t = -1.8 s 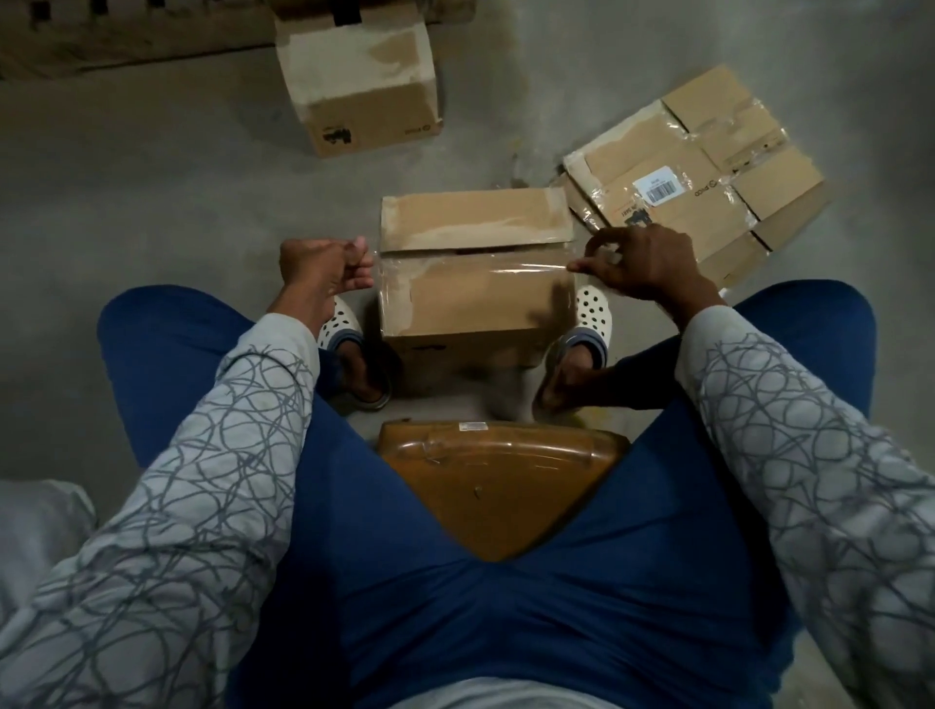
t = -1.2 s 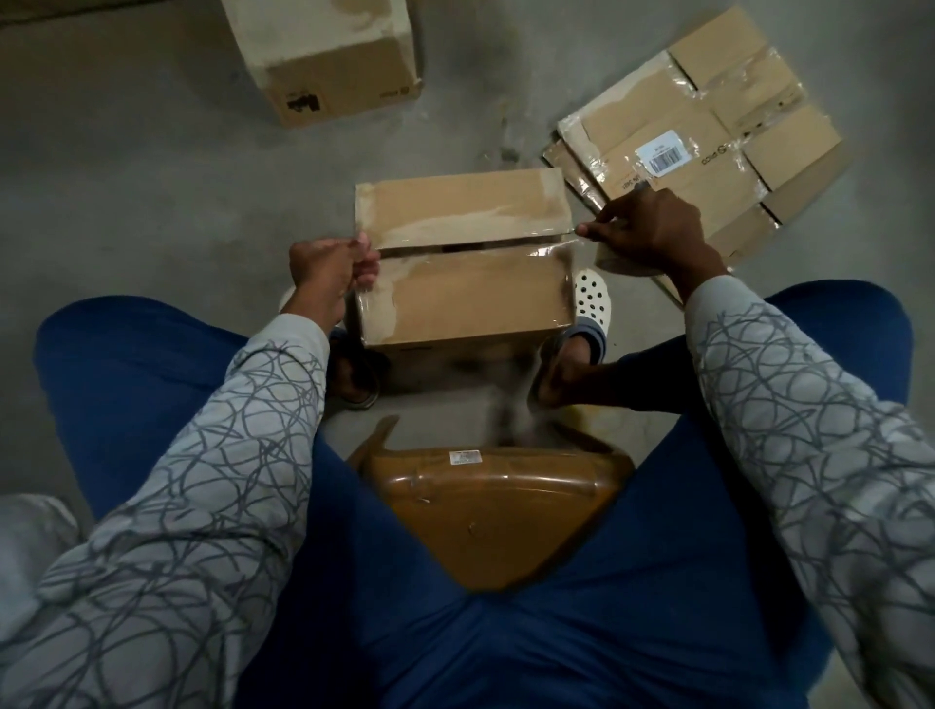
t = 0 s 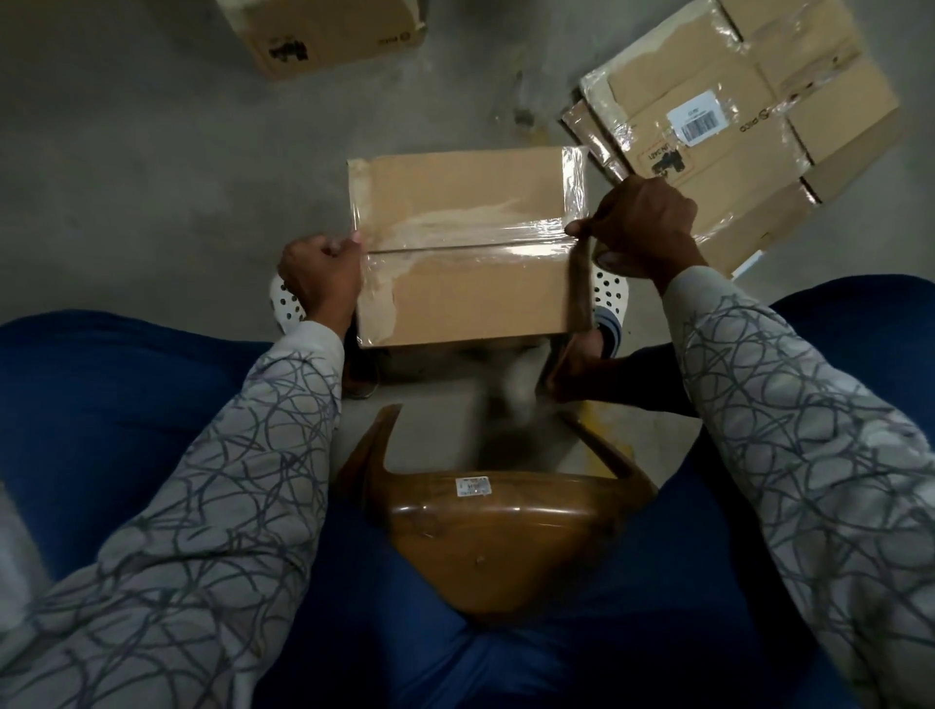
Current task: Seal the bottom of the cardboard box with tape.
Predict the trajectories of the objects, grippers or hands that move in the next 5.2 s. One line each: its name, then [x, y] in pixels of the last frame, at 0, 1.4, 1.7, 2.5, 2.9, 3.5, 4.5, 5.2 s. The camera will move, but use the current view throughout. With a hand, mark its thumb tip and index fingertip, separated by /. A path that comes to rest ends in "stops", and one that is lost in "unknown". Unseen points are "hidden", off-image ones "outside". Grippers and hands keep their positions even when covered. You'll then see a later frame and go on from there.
brown cardboard box: [470, 250] [467, 249] [467, 248] [463, 245] [464, 244] [450, 241] stops
roll of clear packing tape: [621, 250] [617, 251] [617, 251] [609, 252] [608, 250] [595, 252] [594, 252] [607, 246]
left hand: [358, 235]/[351, 253] [355, 238]/[361, 264] [353, 235]/[372, 257] [308, 269]/[312, 266] [367, 236]/[344, 235] [582, 293]/[547, 225] [347, 289]/[294, 278] [577, 288]/[571, 228]
right hand: [566, 227]/[610, 221] [565, 221]/[595, 220] [568, 220]/[598, 219] [568, 218]/[593, 223] [565, 220]/[591, 222] [584, 214]/[581, 224] [579, 212]/[573, 221] [579, 230]/[588, 226]

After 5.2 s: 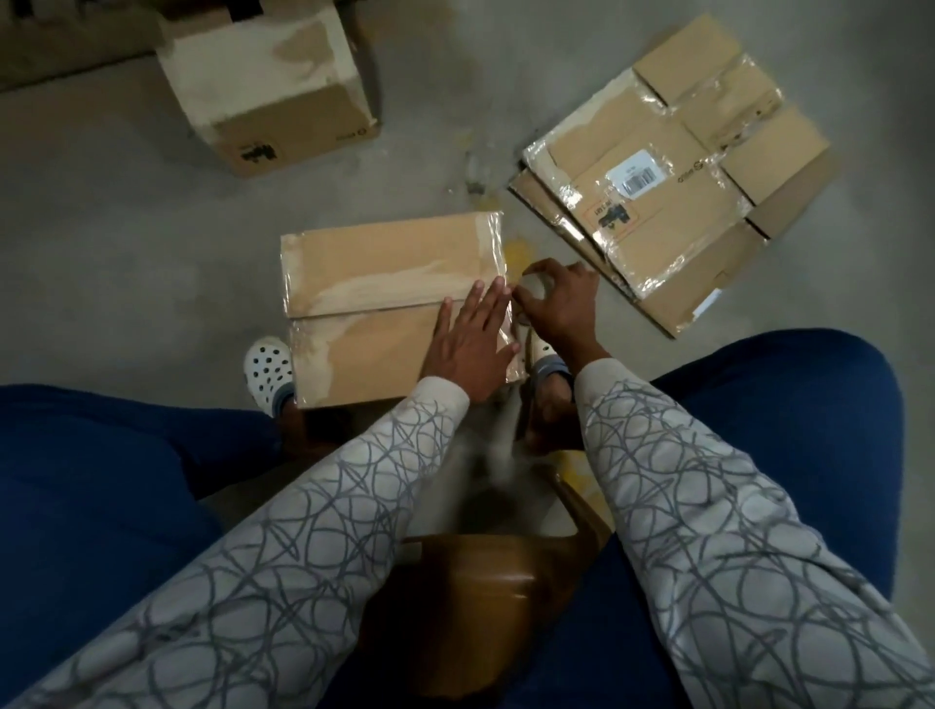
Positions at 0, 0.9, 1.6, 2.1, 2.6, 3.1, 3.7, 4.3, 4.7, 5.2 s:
left hand: [514, 341]/[502, 286] [385, 401]/[362, 346] [322, 466]/[277, 413] [380, 452]/[337, 390] [457, 447]/[429, 379] [496, 449]/[474, 381] [527, 386]/[505, 294] [365, 439]/[326, 404] [350, 372]/[310, 333] [497, 374]/[481, 314]
right hand: [511, 287]/[524, 282] [441, 332]/[450, 275] [356, 437]/[353, 367] [416, 425]/[428, 357] [520, 424]/[547, 367] [542, 425]/[577, 370] [502, 363]/[534, 296] [480, 401]/[498, 355] [465, 364]/[484, 329] [554, 343]/[554, 346]

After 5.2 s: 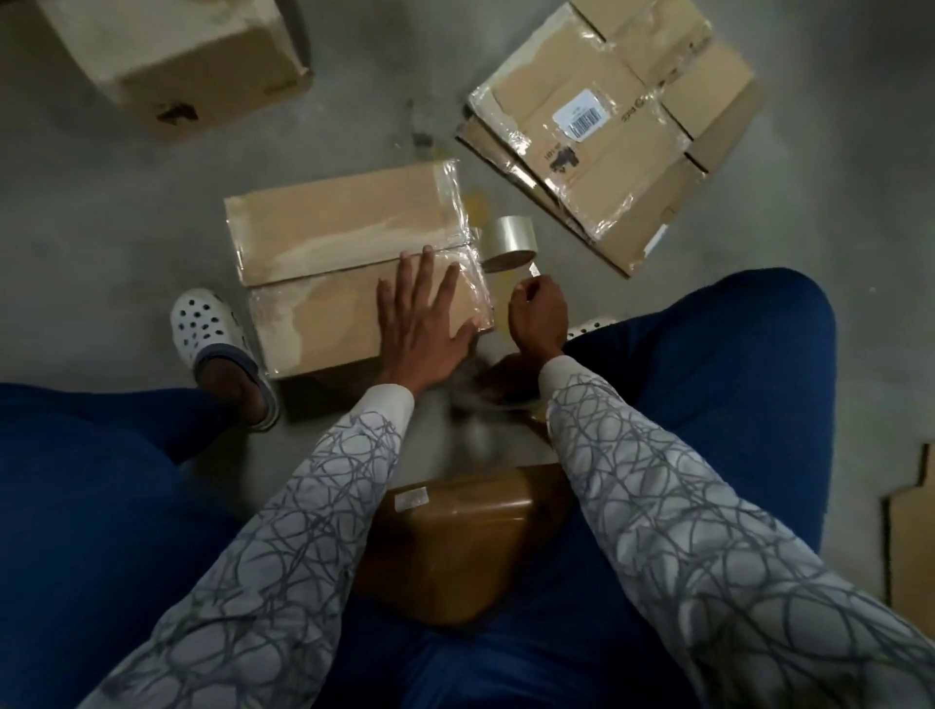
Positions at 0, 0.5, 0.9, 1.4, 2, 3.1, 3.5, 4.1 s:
roll of clear packing tape: [507, 243] [507, 243] [507, 243] [507, 243] [507, 243] [513, 242] [520, 237] [526, 232]
blue-handled utility knife: [533, 278] [543, 282] [537, 285] [541, 254] hidden [506, 292] [505, 280] [510, 275]
left hand: [473, 324]/[450, 266] [504, 318]/[496, 262] [493, 319]/[491, 275] [501, 345]/[498, 277] [517, 296]/[512, 309] [516, 226]/[503, 222] [516, 228]/[515, 226] [524, 221]/[525, 221]
right hand: [523, 288]/[522, 292] [541, 295]/[543, 288] [539, 291]/[546, 289] [530, 267]/[531, 271] [508, 301]/[514, 293] [512, 287]/[508, 285] [513, 280]/[510, 278] [514, 269]/[507, 266]

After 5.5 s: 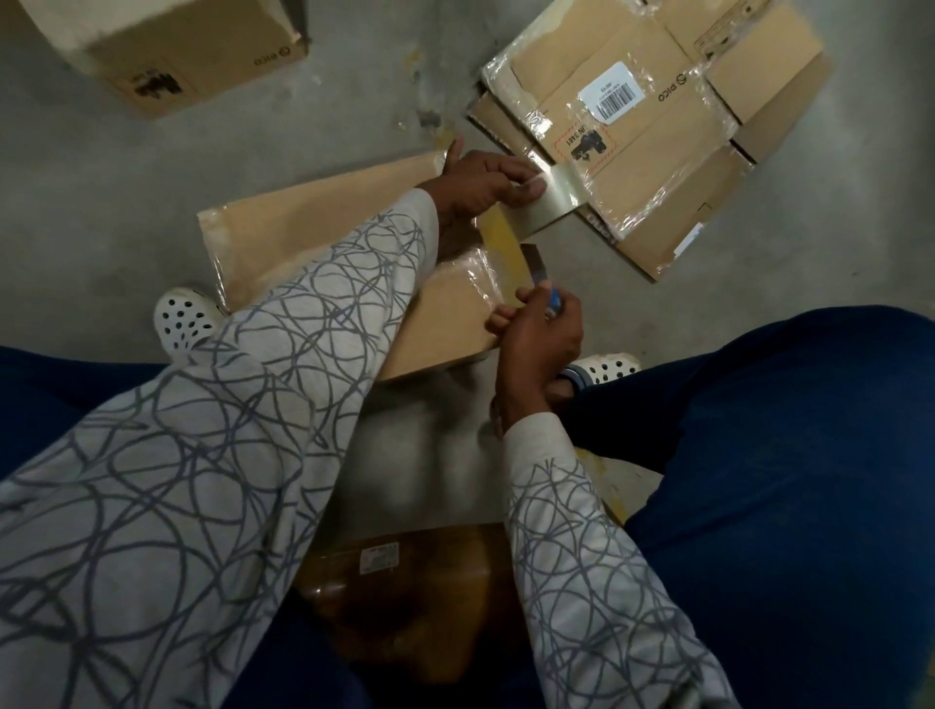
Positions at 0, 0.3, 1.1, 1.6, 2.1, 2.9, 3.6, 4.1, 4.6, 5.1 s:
roll of clear packing tape: [545, 200] [496, 58] [307, 250] [315, 294] [322, 301] [318, 295] [329, 320] [315, 344] [410, 464] [400, 430]
blue-handled utility knife: [545, 287] [497, 258] [384, 328] stops
left hand: [539, 194]/[546, 190] [486, 80]/[483, 64] [277, 239]/[297, 236] [333, 338]/[337, 322] [354, 363]/[359, 353] [334, 347]/[340, 336] [355, 370]/[360, 365] [356, 373]/[357, 376] [389, 433]/[394, 398] [353, 383]/[348, 372]
right hand: [548, 285]/[542, 284] [507, 264]/[502, 263] [407, 310]/[424, 284] [346, 377]/[354, 353] [360, 370]/[380, 340] [357, 361]/[385, 331] [391, 348]/[375, 348] [373, 383]/[366, 382] [408, 437]/[400, 420] [361, 454]/[407, 350]

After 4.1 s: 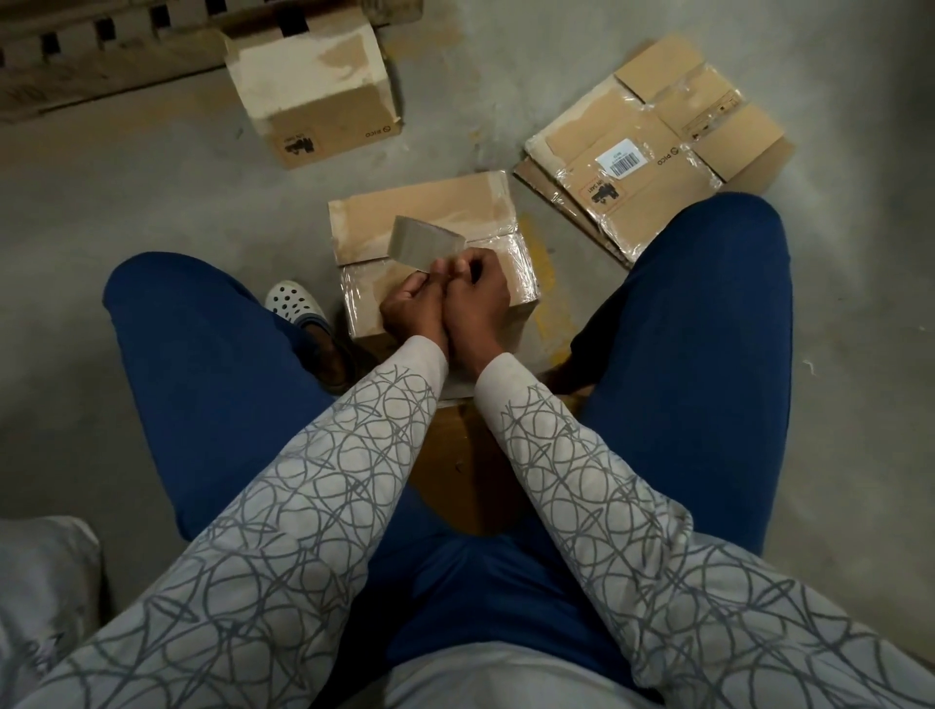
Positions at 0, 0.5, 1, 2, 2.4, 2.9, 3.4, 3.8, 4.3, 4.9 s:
roll of clear packing tape: [427, 246] [478, 339] [479, 294] [510, 297] [506, 298] [507, 297] [505, 299] [505, 300] [505, 309] [503, 349]
left hand: [449, 269]/[448, 275] [468, 309]/[472, 287] [452, 262]/[448, 258] [485, 252]/[489, 260] [482, 249]/[486, 261] [485, 248]/[488, 258] [482, 248]/[486, 255] [481, 246]/[485, 255] [476, 243]/[478, 251] [423, 196]/[426, 205]
right hand: [462, 270]/[459, 265] [481, 308]/[477, 297] [460, 287]/[488, 240] [482, 307]/[520, 262] [478, 306]/[517, 265] [481, 306]/[519, 268] [479, 305]/[517, 269] [477, 307]/[517, 271] [483, 311]/[517, 280] [494, 324]/[500, 304]

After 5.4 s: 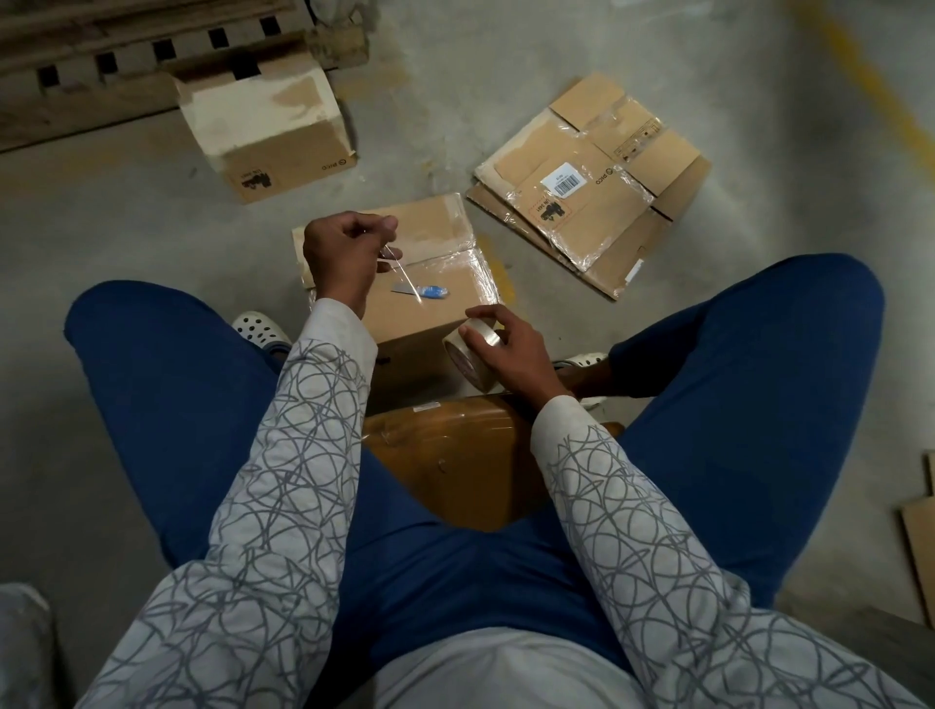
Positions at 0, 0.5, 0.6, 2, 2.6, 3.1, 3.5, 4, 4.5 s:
roll of clear packing tape: [475, 352] [501, 347] [505, 347] [516, 309] [510, 311] [508, 315] [508, 316] [514, 343] [509, 347]
left hand: [391, 226]/[389, 228] [417, 222]/[414, 222] [434, 214]/[427, 216] [464, 165]/[456, 167] [464, 177]/[452, 181] [453, 184]/[426, 179] [477, 201]/[475, 189] [468, 211]/[472, 187] [478, 223]/[475, 197]
right hand: [464, 329]/[468, 311] [488, 317]/[499, 306] [496, 314]/[504, 307] [507, 303]/[513, 284] [503, 302]/[507, 287] [503, 303]/[508, 290] [503, 305]/[508, 291] [508, 335]/[519, 299] [506, 334]/[516, 299]

